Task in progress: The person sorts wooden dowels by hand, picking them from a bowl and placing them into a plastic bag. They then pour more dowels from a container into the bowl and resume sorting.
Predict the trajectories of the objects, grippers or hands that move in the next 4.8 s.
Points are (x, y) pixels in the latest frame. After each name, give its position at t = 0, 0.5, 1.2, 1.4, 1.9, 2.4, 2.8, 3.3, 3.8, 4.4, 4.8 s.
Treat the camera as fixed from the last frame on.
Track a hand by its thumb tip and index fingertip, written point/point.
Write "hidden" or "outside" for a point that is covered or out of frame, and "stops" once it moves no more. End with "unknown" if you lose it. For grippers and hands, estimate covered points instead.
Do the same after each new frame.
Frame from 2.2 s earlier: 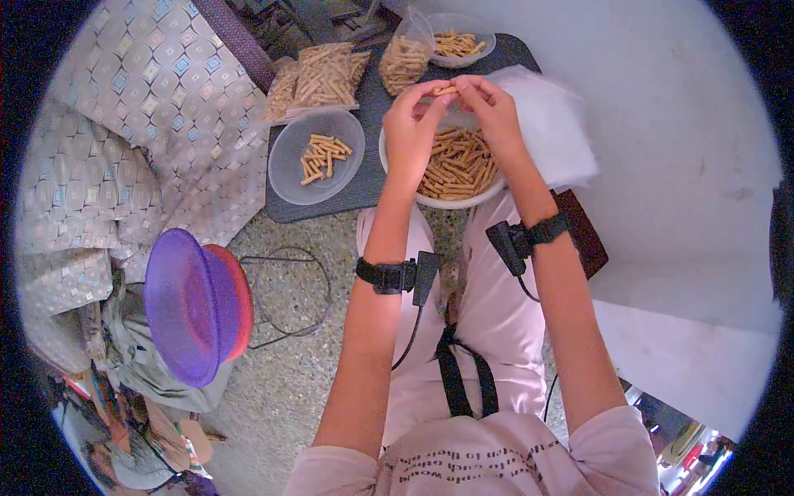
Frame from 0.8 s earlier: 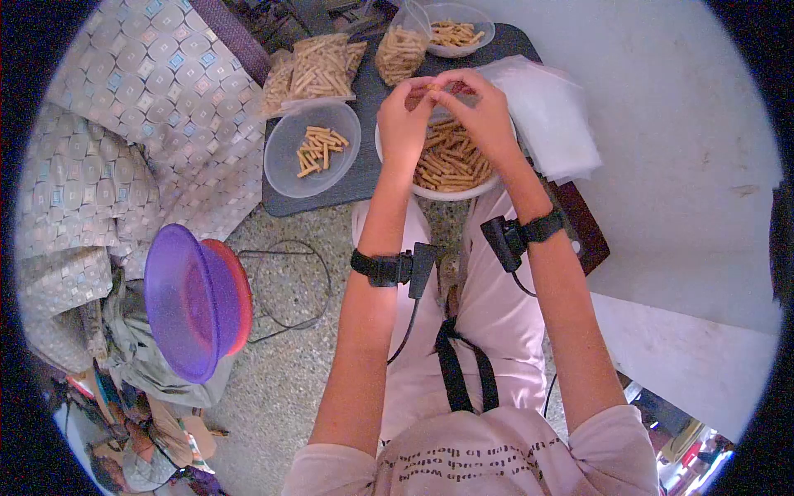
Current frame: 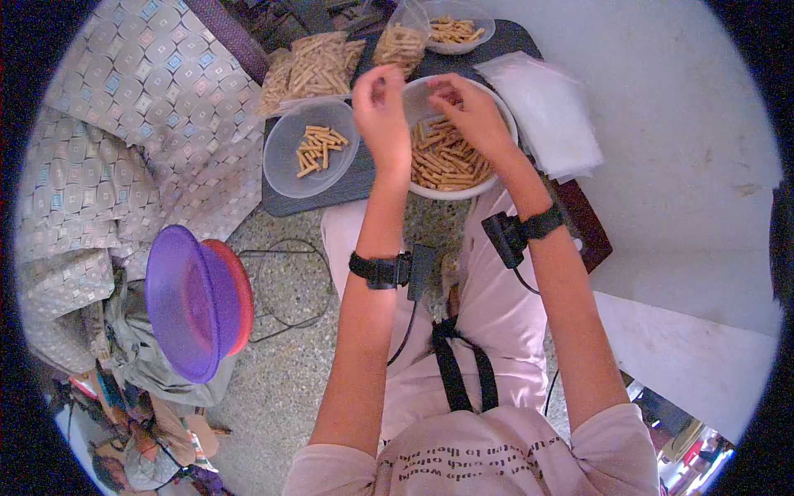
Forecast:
short wooden dowel: hidden hidden (442, 87) (439, 80) (427, 85) (419, 82) hidden hidden hidden hidden hidden
short wooden dowel: hidden hidden hidden hidden hidden hidden hidden (414, 121) (446, 74) (440, 77) (413, 93)
left hand: (394, 76)/(390, 72) (324, 106)/(299, 102) (448, 96)/(449, 80) (440, 89)/(441, 79) (429, 89)/(426, 81) (425, 79)/(421, 73) (386, 75)/(387, 69) (361, 88)/(359, 76) (449, 96)/(441, 81) (445, 92)/(437, 81) (406, 75)/(406, 82)
right hand: (434, 103)/(434, 86) (425, 141)/(424, 131) (455, 77)/(452, 63) (449, 77)/(445, 63) (438, 88)/(435, 73) (439, 90)/(432, 81) (433, 104)/(435, 89) (422, 114)/(418, 105) (448, 79)/(446, 71) (449, 76)/(440, 69) (426, 102)/(417, 97)

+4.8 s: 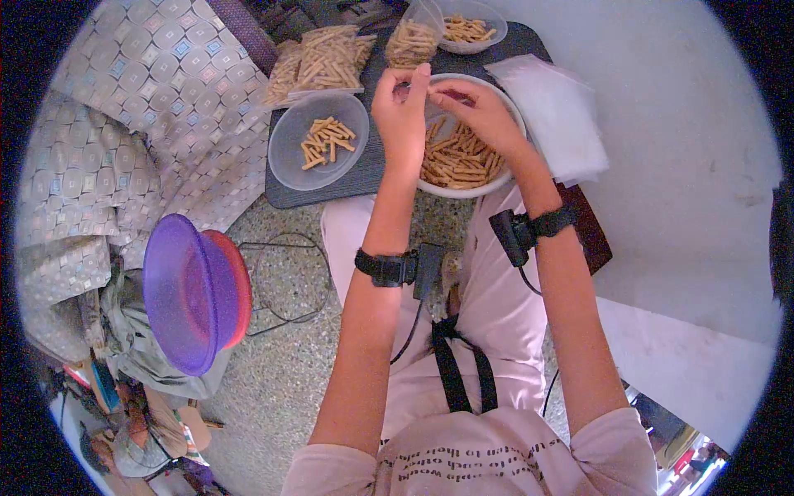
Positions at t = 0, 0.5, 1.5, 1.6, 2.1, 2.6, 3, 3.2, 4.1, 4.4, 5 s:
short wooden dowel: hidden hidden (444, 75) (442, 74) (438, 84) (329, 105) hidden hidden hidden hidden hidden
left hand: (421, 70)/(419, 77) (330, 101)/(324, 86) (431, 71)/(441, 74) (432, 71)/(443, 77) (427, 76)/(437, 80) (335, 98)/(319, 97) (416, 74)/(414, 59) (447, 79)/(448, 68) (435, 72)/(434, 67) (350, 87)/(343, 81) (434, 81)/(436, 70)
right hand: (438, 99)/(429, 93) (432, 142)/(430, 128) (454, 82)/(456, 76) (454, 81)/(456, 75) (450, 82)/(451, 90) (433, 135)/(433, 123) (452, 83)/(451, 76) (459, 77)/(456, 69) (440, 93)/(437, 89) (421, 134)/(441, 126) (449, 86)/(448, 83)

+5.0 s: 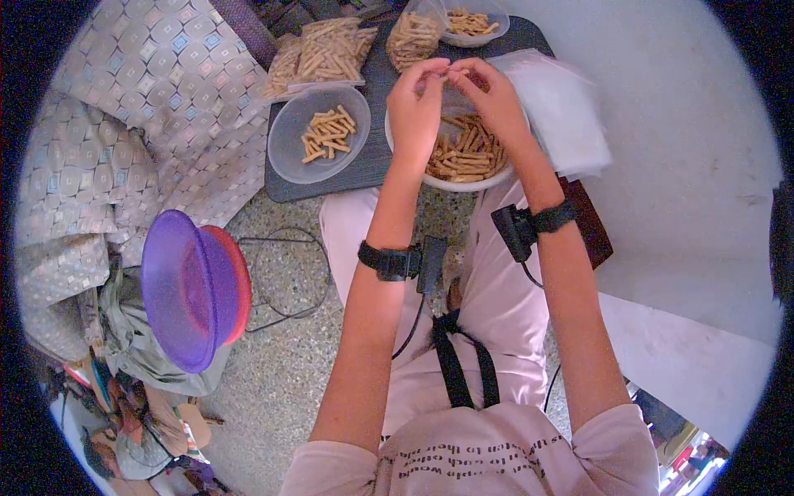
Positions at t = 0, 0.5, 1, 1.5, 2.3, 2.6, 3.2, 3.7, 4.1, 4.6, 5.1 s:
left hand: (438, 74)/(439, 62) (451, 80)/(445, 70) (420, 67)/(414, 60) (339, 86)/(346, 83) (441, 81)/(443, 73) (448, 82)/(448, 78) (444, 81)/(445, 82) (445, 75)/(439, 67) (428, 77)/(421, 66) (428, 69)/(418, 60) (462, 65)/(447, 53)
right hand: (452, 78)/(451, 75) (458, 71)/(454, 62) (442, 96)/(441, 97) (412, 121)/(421, 99) (430, 138)/(435, 112) (426, 125)/(433, 103) (446, 118)/(451, 124) (459, 87)/(454, 83) (481, 91)/(477, 94) (423, 127)/(433, 122) (442, 159)/(425, 154)

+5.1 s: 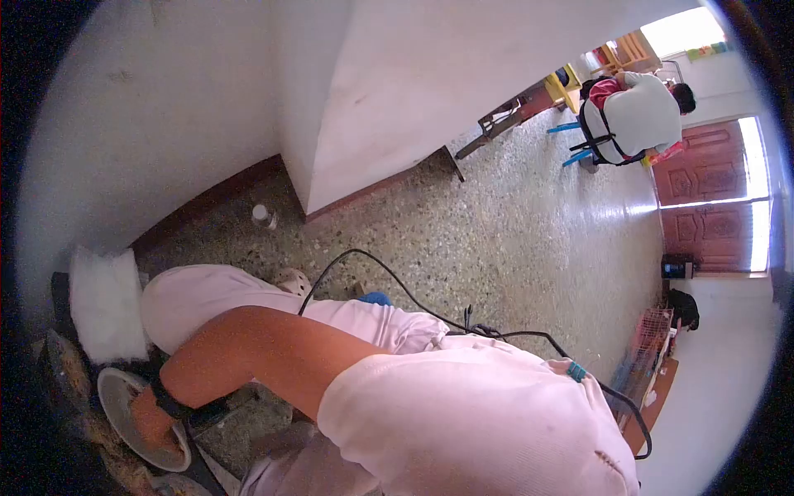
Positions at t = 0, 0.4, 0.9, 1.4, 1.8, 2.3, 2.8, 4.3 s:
left hand: (112, 450)/(107, 446) (117, 457)/(113, 453) (129, 459)/(127, 454) (125, 455)/(122, 451) (128, 451)/(124, 447) (136, 453)/(128, 448) (143, 466)/(134, 460) outside/(155, 493)
right hand: (174, 438)/(175, 447) (168, 441)/(165, 452) (135, 437)/(123, 435) (132, 445)/(119, 437) (141, 449)/(127, 437) (162, 435)/(148, 424) (157, 432)/(149, 431) (146, 456)/(142, 452)

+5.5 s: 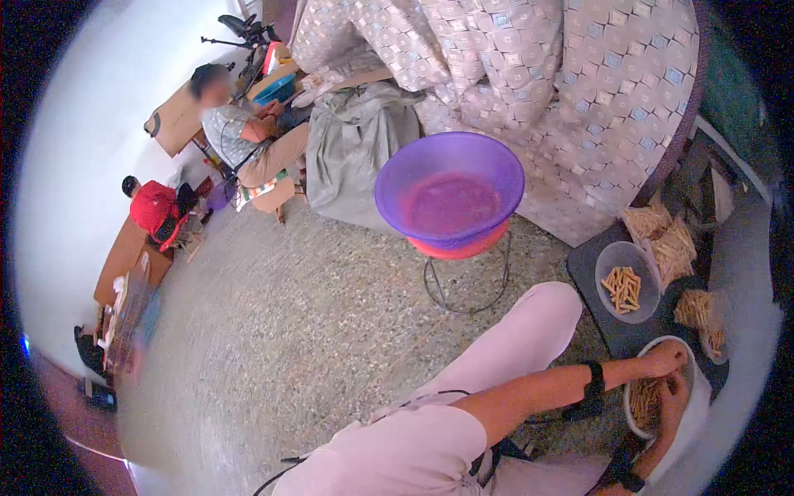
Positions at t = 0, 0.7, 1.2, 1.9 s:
left hand: (681, 361)/(679, 362) (682, 368)/(681, 369) (690, 365)/(687, 363) (697, 368)/(696, 366)
right hand: (666, 378)/(667, 372) (692, 376)/(692, 369) (678, 372)/(683, 362) (690, 373)/(690, 370)

